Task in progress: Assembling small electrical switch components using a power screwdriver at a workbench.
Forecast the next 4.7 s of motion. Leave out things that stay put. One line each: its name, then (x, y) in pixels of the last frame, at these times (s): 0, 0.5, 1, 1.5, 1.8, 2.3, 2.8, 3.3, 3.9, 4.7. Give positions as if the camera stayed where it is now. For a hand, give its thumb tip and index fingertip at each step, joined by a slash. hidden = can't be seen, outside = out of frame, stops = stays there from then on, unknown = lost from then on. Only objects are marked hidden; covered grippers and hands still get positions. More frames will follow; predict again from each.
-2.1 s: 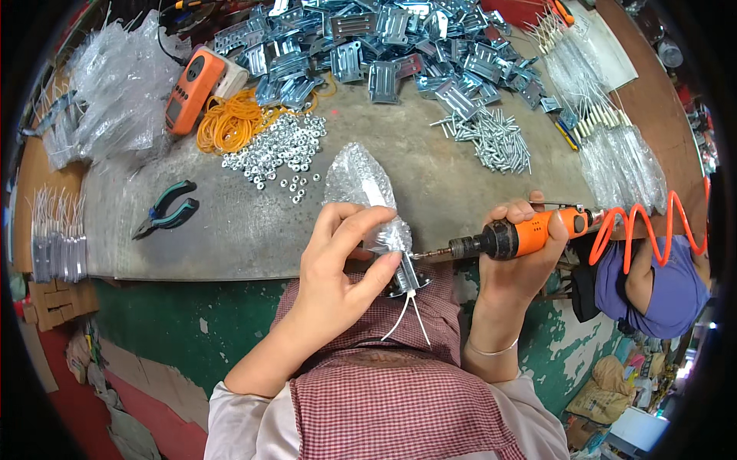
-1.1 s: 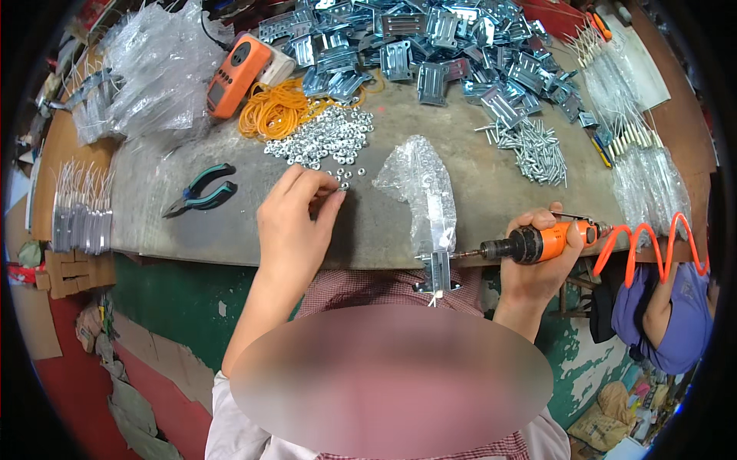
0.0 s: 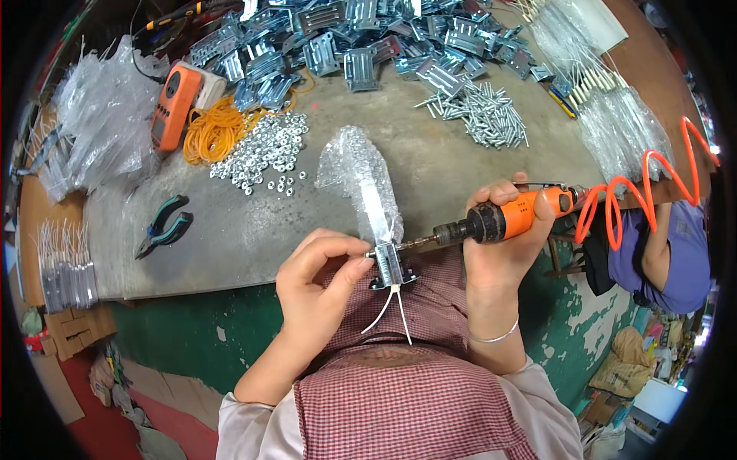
orange power screwdriver: (509, 219) (508, 221) (513, 219) (513, 215) (518, 212) (577, 142) (569, 140) stops
bubble-wrapped wired component with brackets: (372, 209) (364, 208) (373, 209) (375, 202) (376, 194) (380, 224) (371, 235) (338, 191) (314, 191) (203, 246)
left hand: (367, 260)/(362, 248) (367, 262)/(363, 252) (370, 260)/(368, 252) (376, 254)/(372, 248) (367, 231)/(396, 204) (388, 251)/(396, 195) (384, 252)/(423, 223) (327, 256)/(352, 221) (359, 295)/(376, 246) (213, 286)/(242, 234)
right hand: (545, 196)/(520, 179) (545, 196)/(522, 178) (548, 200)/(527, 181) (549, 199)/(530, 177) (558, 192)/(534, 168) (566, 148)/(583, 127) (477, 246)/(473, 212) (382, 254)/(350, 265) (369, 263)/(352, 245) (238, 300)/(245, 304)

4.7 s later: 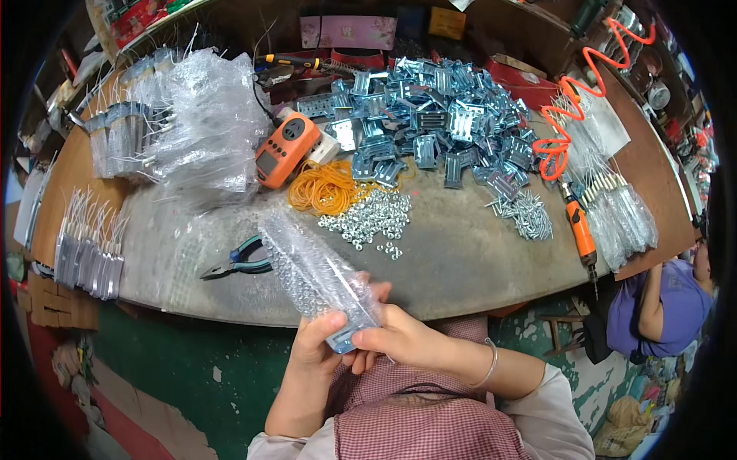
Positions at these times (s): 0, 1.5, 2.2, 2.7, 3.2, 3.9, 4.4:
bubble-wrapped wired component with brackets: (320, 282) (375, 238) (294, 227) (372, 316) (206, 280) (104, 146) (96, 147)
yellow rubber band: hidden hidden (294, 305) (342, 334) (191, 274) hidden hidden
left hand: (341, 316)/(356, 279) (372, 317)/(354, 255) (302, 314)/(303, 257) (338, 343)/(328, 318) (217, 274)/(208, 235) (123, 126)/(96, 118) (104, 127)/(83, 129)
right hand: (350, 333)/(342, 340) (443, 146)/(407, 145) (485, 254)/(372, 200) (392, 316)/(372, 278) (307, 342)/(258, 286) (403, 301)/(401, 299) (408, 302)/(396, 302)

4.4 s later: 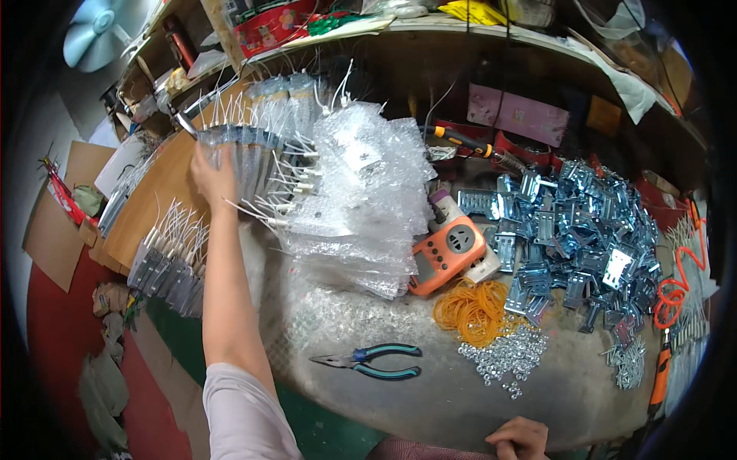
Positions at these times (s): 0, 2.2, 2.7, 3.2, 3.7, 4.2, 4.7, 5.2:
bubble-wrapped metal plate with white wires: hidden (548, 408) (527, 406) (521, 409) (538, 412) (535, 453) outside (525, 450)
blue-silver metal bracket: hidden hidden hidden hidden hidden (578, 416) (542, 431) (541, 414)
left hand: (227, 145)/(200, 137) (555, 415)/(567, 373) (537, 412)/(541, 365) (535, 410)/(535, 363) (551, 409)/(553, 375) (554, 432)/(559, 421) (530, 431)/(543, 435) (526, 418)/(542, 426)

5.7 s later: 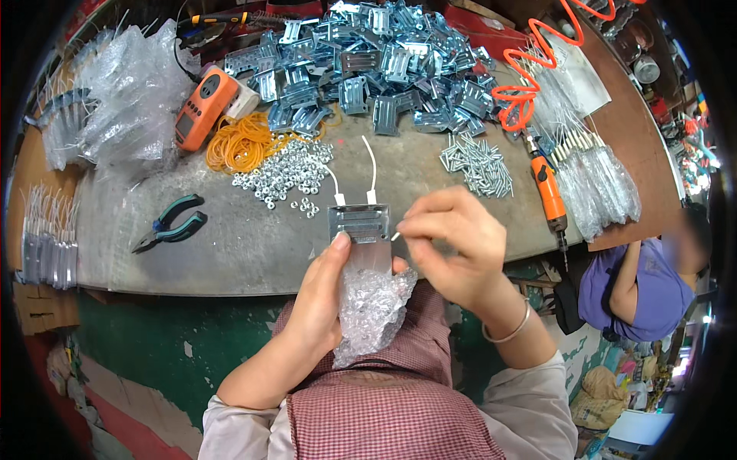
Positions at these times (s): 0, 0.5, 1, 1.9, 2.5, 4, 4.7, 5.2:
bubble-wrapped metal plate with white wires: (368, 282) (383, 289) (385, 301) (397, 261) (401, 262) (393, 257) (378, 276) (372, 281)
blue-silver metal bracket: (359, 222) (379, 230) (385, 220) (403, 202) (408, 207) (396, 198) (357, 222) (348, 233)
blue-silver metal bracket: hidden hidden hidden hidden (374, 201) (377, 192) (374, 216) (362, 228)
silver screw: (396, 236) (395, 241) (389, 229) (380, 213) hidden hidden hidden hidden
left hand: (340, 231)/(388, 245) (358, 244)/(392, 243) (394, 271)/(400, 248) (288, 91)/(297, 85) (351, 195)/(350, 189) (362, 197)/(359, 181) (364, 255)/(346, 227) (368, 274)/(342, 241)
right hand: (415, 235)/(410, 224) (420, 257)/(405, 240) (391, 262)/(361, 240) (390, 273)/(414, 200) (397, 281)/(415, 203) (384, 281)/(409, 197) (379, 427)/(345, 389) (554, 205)/(562, 176)

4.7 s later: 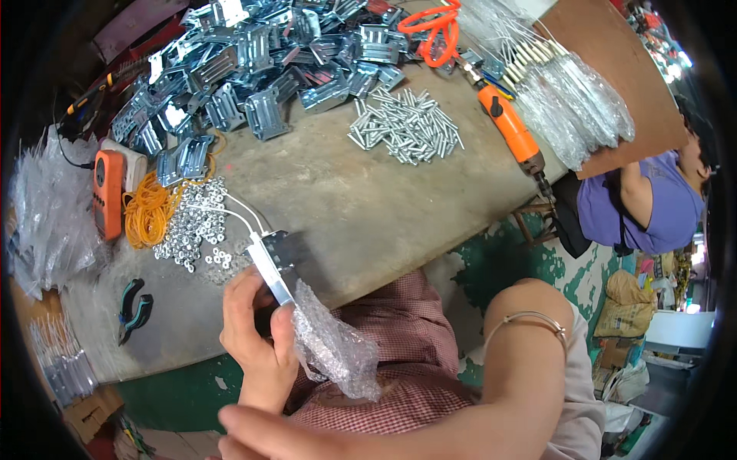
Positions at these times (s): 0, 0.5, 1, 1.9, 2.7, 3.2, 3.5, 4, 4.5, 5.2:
orange power screwdriver: (510, 127) (498, 126) (444, 199) (412, 201) (409, 200) (408, 201) (405, 205) (410, 209) (409, 209) (404, 212)
bubble-wrapped metal plate with white wires: (309, 316) (303, 325) (301, 312) (303, 313) (331, 309) (310, 312) (306, 317) stops
blue-silver metal bracket: (265, 267) (262, 280) (268, 269) (289, 261) (316, 255) (294, 259) (291, 264) (296, 265) (293, 267) (274, 288)
blue-silver metal bracket: (282, 251) (275, 268) (280, 260) (273, 268) (299, 265) (279, 268) (275, 272) (276, 272) (274, 273) (288, 270)
silver screw: hidden hidden hidden hidden (303, 276) (290, 283) (285, 288) (291, 291) (291, 292) hidden
left hand: (284, 301)/(258, 275) (297, 319)/(261, 289) (303, 313)/(264, 279) (311, 313)/(273, 279) (221, 277)/(207, 264) (276, 294)/(269, 285) (278, 299)/(268, 284) (284, 302)/(277, 293) (286, 300)/(278, 295) (303, 320)/(267, 286)
right hand: outside (518, 142)/(518, 103) (487, 154)/(437, 130) (441, 169)/(416, 153) (434, 170)/(412, 155) (437, 170)/(411, 152) (438, 172)/(413, 155) (446, 175)/(420, 158) (444, 178)/(416, 162) (434, 174)/(414, 162)

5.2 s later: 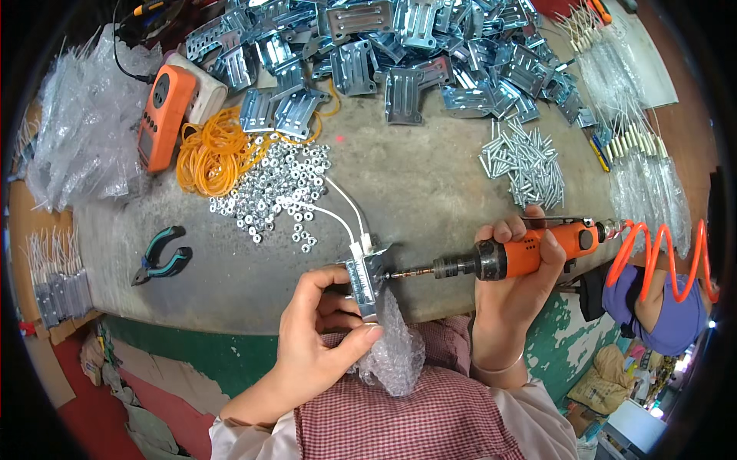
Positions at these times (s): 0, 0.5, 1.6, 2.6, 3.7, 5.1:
orange power screwdriver: (514, 255) (504, 253) (521, 255) (513, 263) (500, 264) (595, 221)
bubble-wrapped metal plate with white wires: (380, 322) (380, 323) (418, 317) (393, 333) (376, 335) (373, 329)
blue-silver metal bracket: (355, 283) (355, 285) (429, 265) (402, 283) (343, 301) (373, 282)
blue-silver metal bracket: (377, 269) (377, 268) (401, 269) (374, 281) (371, 286) hidden
small silver nut: hidden hidden (320, 238) (371, 297) hidden hidden
left hand: (380, 326)/(345, 277) (381, 330)/(351, 283) (320, 277)/(320, 263) (355, 316)/(355, 306) (336, 337)/(343, 307) (378, 345)/(328, 271)
right hand: (553, 232)/(534, 208) (540, 226)/(524, 209) (549, 232)/(528, 212) (545, 237)/(524, 219) (535, 228)/(509, 219) (597, 217)/(587, 190)

